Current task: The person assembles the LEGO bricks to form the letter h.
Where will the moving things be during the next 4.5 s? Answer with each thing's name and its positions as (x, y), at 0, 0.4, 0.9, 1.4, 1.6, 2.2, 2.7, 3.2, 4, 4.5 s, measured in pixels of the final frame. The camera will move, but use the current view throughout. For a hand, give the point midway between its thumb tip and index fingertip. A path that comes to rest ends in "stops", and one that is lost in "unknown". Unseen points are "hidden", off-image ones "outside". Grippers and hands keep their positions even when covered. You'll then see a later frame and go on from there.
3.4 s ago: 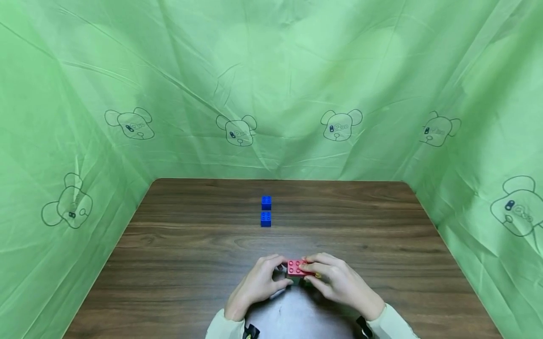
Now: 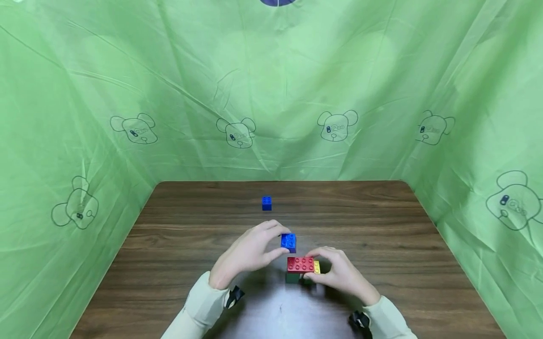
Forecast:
blue square LEGO brick: (288, 242) (291, 249) (293, 255) stops
left hand: (288, 244) (290, 251) (294, 259) (295, 261) (295, 261) (295, 265) (295, 266) (295, 265) (292, 238) (271, 194)

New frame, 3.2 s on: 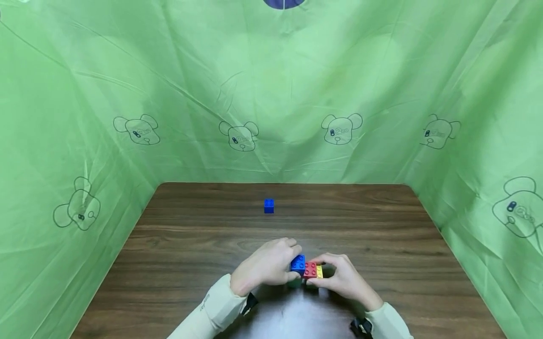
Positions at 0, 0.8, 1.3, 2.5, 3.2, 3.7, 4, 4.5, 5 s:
blue square LEGO brick: (269, 205) (269, 205) (270, 208) (267, 204) (294, 200) (298, 236) (298, 251) stops
left hand: (298, 270) (295, 243) (274, 197) (266, 202) (293, 201) (299, 237) (298, 254) (296, 259) (297, 259)

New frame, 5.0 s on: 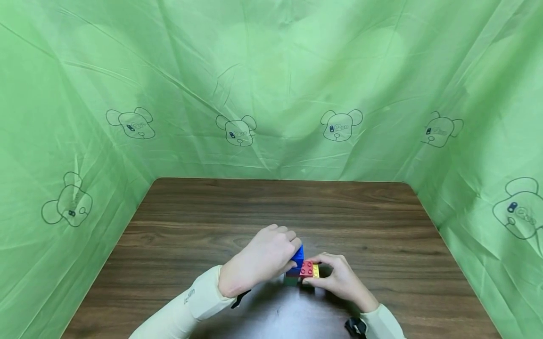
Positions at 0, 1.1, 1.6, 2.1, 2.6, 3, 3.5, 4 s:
blue square LEGO brick: (294, 269) (294, 269) (294, 269) (294, 269) (294, 269) (294, 269) (294, 269) (283, 241)
blue square LEGO brick: (298, 255) (299, 255) (298, 257) (295, 256) (295, 257) (295, 257) (295, 257) (286, 223)
red, yellow and green LEGO assembly: (303, 273) (303, 273) (303, 273) (303, 273) (303, 273) (303, 273) (303, 276) (290, 266)
left hand: (295, 260) (293, 261) (294, 262) (295, 264) (292, 263) (288, 273) (287, 276) (278, 252)
right hand: (304, 275) (304, 276) (303, 275) (303, 275) (308, 273) (314, 277) (313, 277) (303, 261)

